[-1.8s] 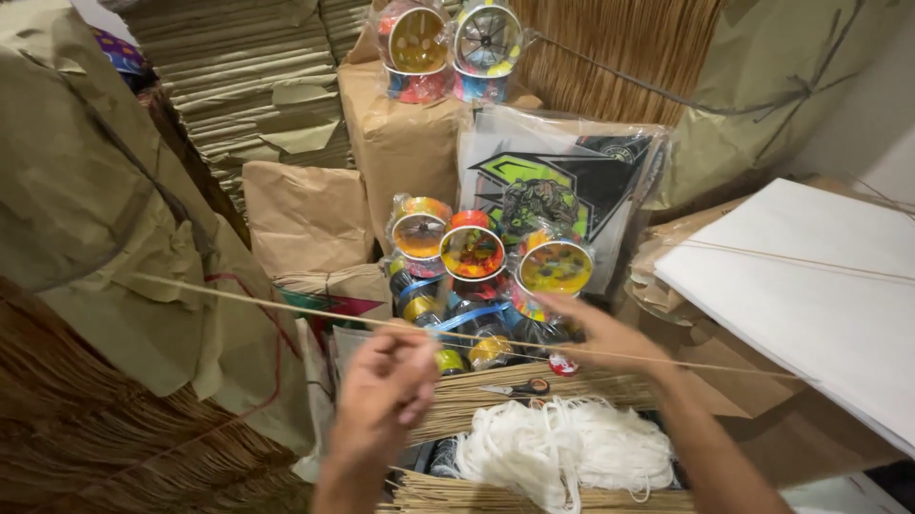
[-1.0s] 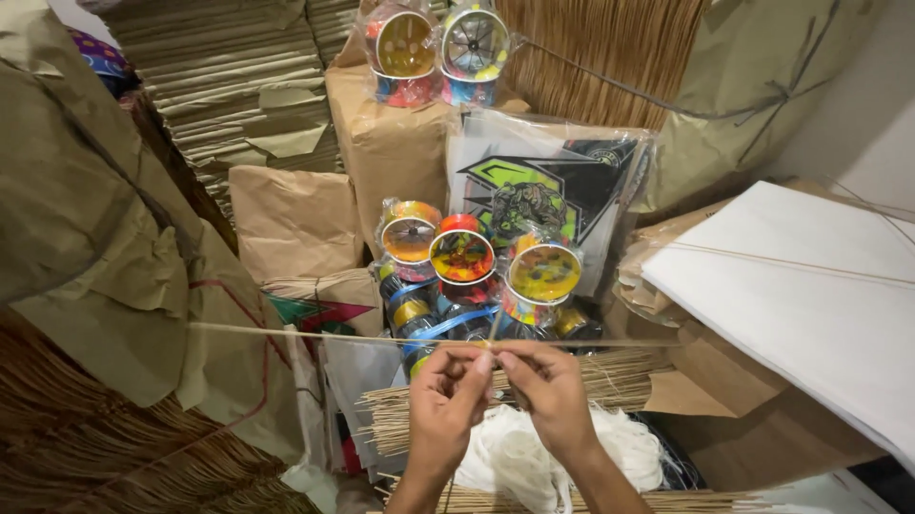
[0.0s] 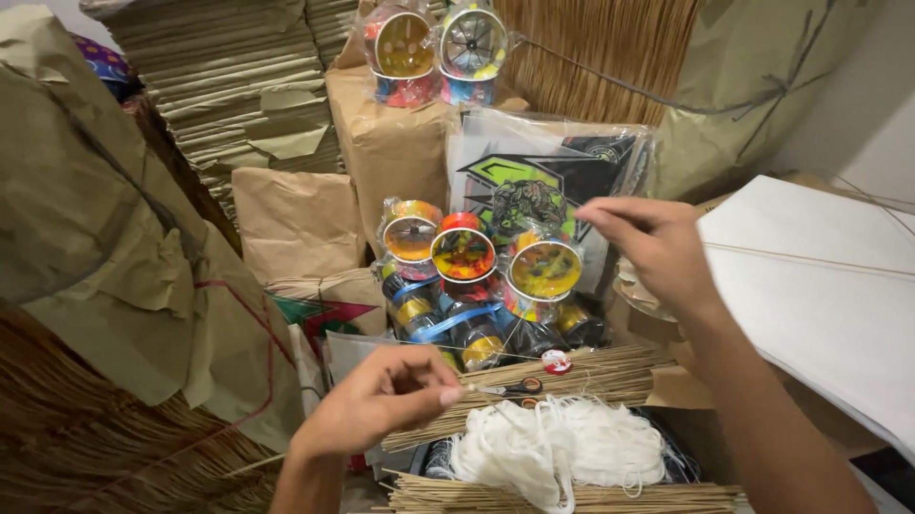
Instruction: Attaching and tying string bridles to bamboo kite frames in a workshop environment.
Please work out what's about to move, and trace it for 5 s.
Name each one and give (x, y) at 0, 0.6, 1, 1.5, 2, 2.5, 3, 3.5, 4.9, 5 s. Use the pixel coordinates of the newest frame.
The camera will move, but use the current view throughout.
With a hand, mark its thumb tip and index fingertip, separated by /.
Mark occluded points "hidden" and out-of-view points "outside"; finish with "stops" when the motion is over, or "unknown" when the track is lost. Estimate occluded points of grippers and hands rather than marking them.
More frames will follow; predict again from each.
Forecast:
crossed bamboo kite frame: (460, 388) (461, 347) (469, 341) (414, 327) (423, 413) (426, 318) (463, 338) (467, 343) stops
thin white thread: (522, 300) (498, 319) (482, 331) (462, 348) (494, 348) (443, 360) hidden hidden hidden hidden
left hand: (457, 395)/(452, 409) (458, 360)/(458, 363) (466, 354)/(469, 359) (416, 342)/(420, 335) (429, 416)/(419, 429) (425, 329)/(432, 336) (460, 349)/(463, 358) (467, 357)/(471, 357) (466, 357)/(465, 351) (471, 356)/(474, 356)
right hand: (589, 216)/(577, 209) (475, 383)/(454, 328) (482, 348)/(472, 344) (521, 361)/(510, 347) (533, 307)/(515, 303) (465, 394)/(456, 400) (466, 361)/(461, 347) (466, 370)/(447, 352) (471, 392)/(480, 380) (460, 403)/(463, 393)

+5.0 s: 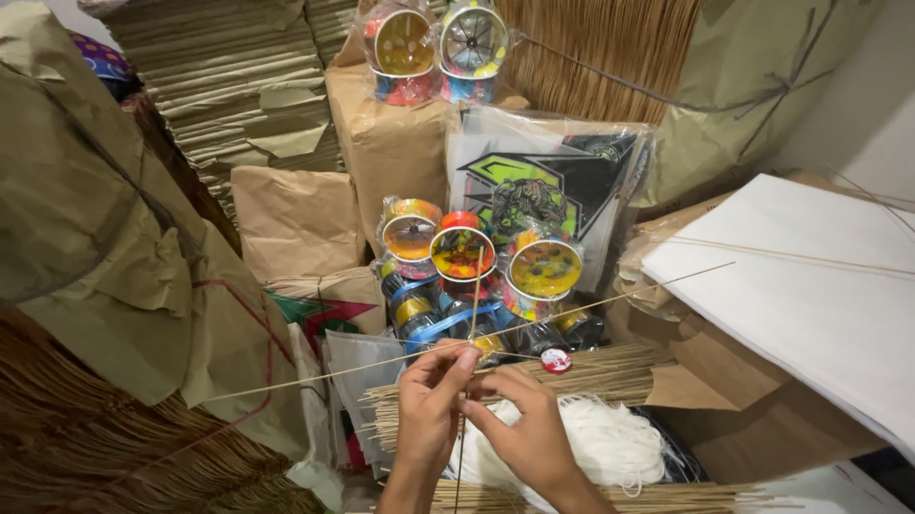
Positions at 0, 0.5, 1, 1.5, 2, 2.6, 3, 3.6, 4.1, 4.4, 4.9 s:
crossed bamboo kite frame: (472, 340) (491, 319) (504, 337) (576, 293) (616, 308) (730, 348) (588, 439) (566, 502) (576, 431) (575, 427) (555, 420)
thin white thread: hidden hidden hidden (526, 335) (526, 327) (563, 333) (491, 338) (509, 364) (568, 430) (571, 419) (552, 402)
left hand: (471, 356)/(474, 356) (472, 341)/(479, 328) (505, 365)/(513, 364) (493, 374)/(501, 377) (451, 346)/(448, 363) (426, 321)/(418, 335) (398, 246)/(408, 252) (479, 261)/(487, 262) (556, 425)/(574, 392) (564, 416)/(573, 415) (551, 399)/(560, 405)
right hand: (460, 403)/(463, 393) (474, 383)/(479, 401) (499, 375)/(500, 365) (572, 297)/(565, 296) (622, 315)/(614, 303) (723, 354)/(713, 349) (587, 437)/(579, 442) outside (575, 433)/(577, 429) (581, 434)/(580, 429) (557, 442)/(556, 429)

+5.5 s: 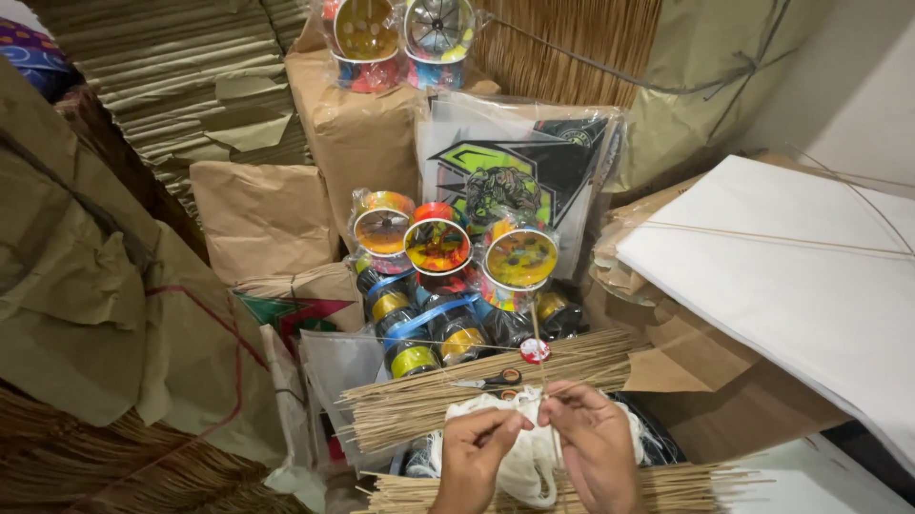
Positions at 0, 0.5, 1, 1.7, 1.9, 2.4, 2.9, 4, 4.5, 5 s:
crossed bamboo kite frame: (546, 400) (618, 347) (573, 416) (621, 395) (653, 310) (604, 339) (593, 393) (774, 291) (570, 343) (571, 382)
thin white thread: (532, 411) (522, 352) (491, 343) (551, 370) (561, 354) (499, 342) (490, 325) hidden hidden (548, 362)
left hand: (519, 418)/(532, 425) (451, 363)/(460, 360) (430, 293)/(439, 298) (489, 336)/(492, 351) (484, 386)/(493, 401) (411, 340)/(425, 353) (420, 271)/(434, 283) (315, 375)/(320, 357) (533, 372)/(542, 308) (526, 346)/(533, 349)
right hand: (547, 409)/(547, 392) (622, 362)/(620, 351) (578, 415)/(577, 412) (621, 390)/(629, 382) (654, 323)/(667, 310) (609, 346)/(609, 334) (599, 396)/(594, 385) (760, 292)/(788, 288) (581, 353)/(583, 336) (579, 389)/(580, 371)

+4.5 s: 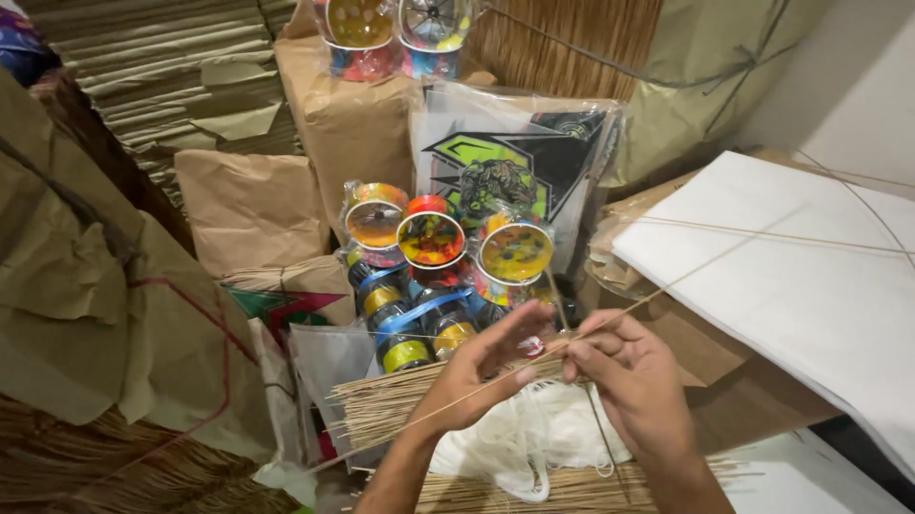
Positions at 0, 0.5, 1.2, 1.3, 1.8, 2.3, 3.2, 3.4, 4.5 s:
crossed bamboo kite frame: (569, 340) (570, 380) (541, 386) (538, 388) (537, 408) (558, 393) (553, 366) (545, 369) (543, 378)
thin white thread: hidden (547, 359) (535, 386) (534, 390) (527, 407) (544, 403) stops
left hand: (531, 370)/(540, 304) (524, 343)/(531, 346) (438, 364)/(468, 308) (506, 385)/(526, 350) (517, 404)/(524, 404) (528, 410)/(537, 418) (529, 424)/(536, 421) (531, 428)/(533, 428) (537, 408)/(539, 410)
right hand: (580, 350)/(582, 333) (578, 387)/(579, 368) (547, 393)/(546, 374) (543, 395)/(539, 377) (540, 421)/(533, 401) (556, 406)/(558, 389) (553, 377)/(560, 368) (545, 383)/(555, 371) (544, 387)/(550, 376)

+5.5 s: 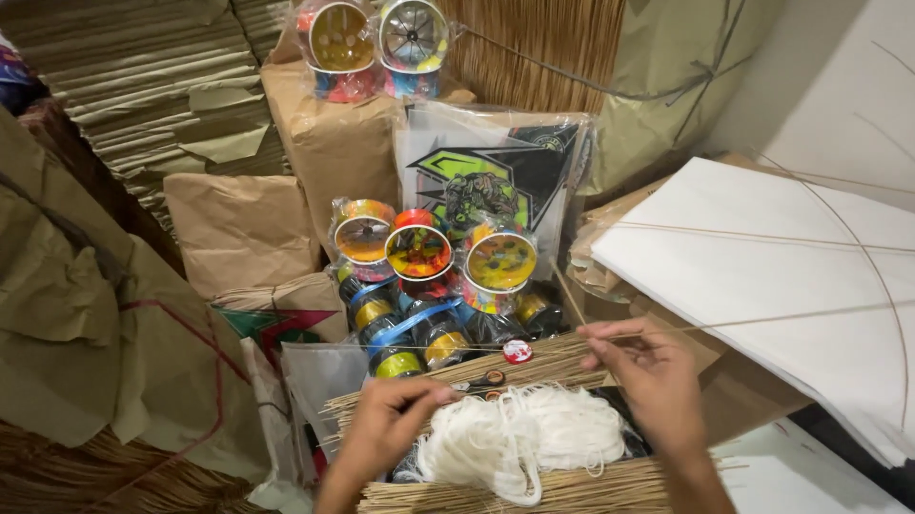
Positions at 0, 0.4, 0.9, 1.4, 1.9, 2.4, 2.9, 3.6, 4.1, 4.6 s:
crossed bamboo kite frame: (590, 338) (580, 349) (584, 397) (617, 383) (575, 286) (600, 343) (626, 401) (538, 341) (512, 376) (511, 384)
thin white thread: (522, 364) (502, 353) (535, 333) (552, 341) (539, 368) (496, 325) (546, 345) hidden hidden hidden
left hand: (452, 395)/(464, 394) (432, 364)/(442, 356) (480, 273)/(488, 265) (491, 300)/(500, 322) (505, 433)/(506, 449) (417, 318)/(420, 304) (473, 292)/(486, 302) (488, 418)/(488, 378) (522, 421)/(526, 430) (519, 427)/(525, 437)
right hand: (595, 347)/(593, 339) (588, 353)/(581, 346) (583, 405)/(577, 398) (624, 356)/(630, 373) (582, 287)/(585, 284) (607, 352)/(607, 349) (630, 397)/(626, 396) (543, 344)/(545, 345) (513, 376)/(508, 368) (510, 388)/(503, 385)

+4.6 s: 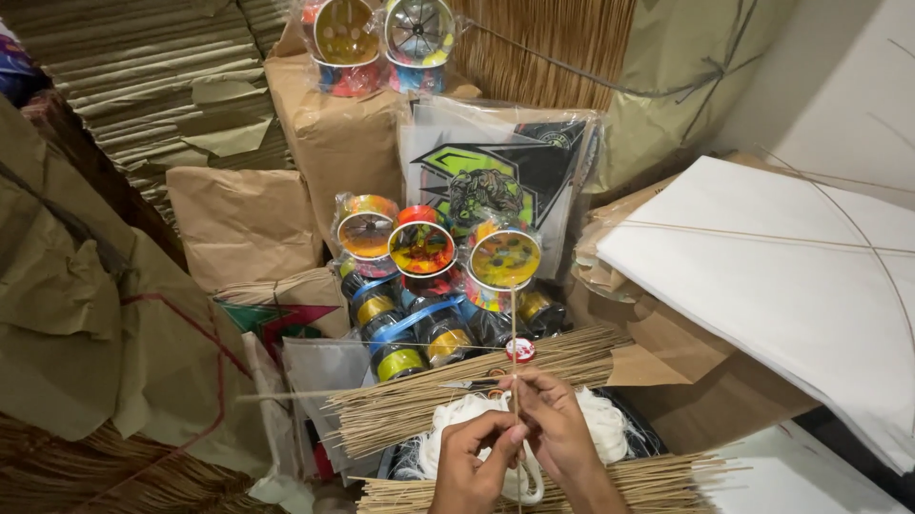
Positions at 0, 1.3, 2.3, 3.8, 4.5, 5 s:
crossed bamboo kite frame: (515, 383) (498, 399) (491, 388) (494, 390) stops
left hand: (523, 427)/(529, 437) (507, 433)/(514, 446) (496, 396)/(501, 395) (501, 400)/(504, 399) (496, 400)/(500, 397) (494, 405)/(499, 399)
right hand: (514, 387)/(507, 384) (503, 407)/(487, 409) (504, 404)/(496, 403) (508, 392)/(505, 390) (501, 398)/(497, 399) (513, 395)/(516, 391)

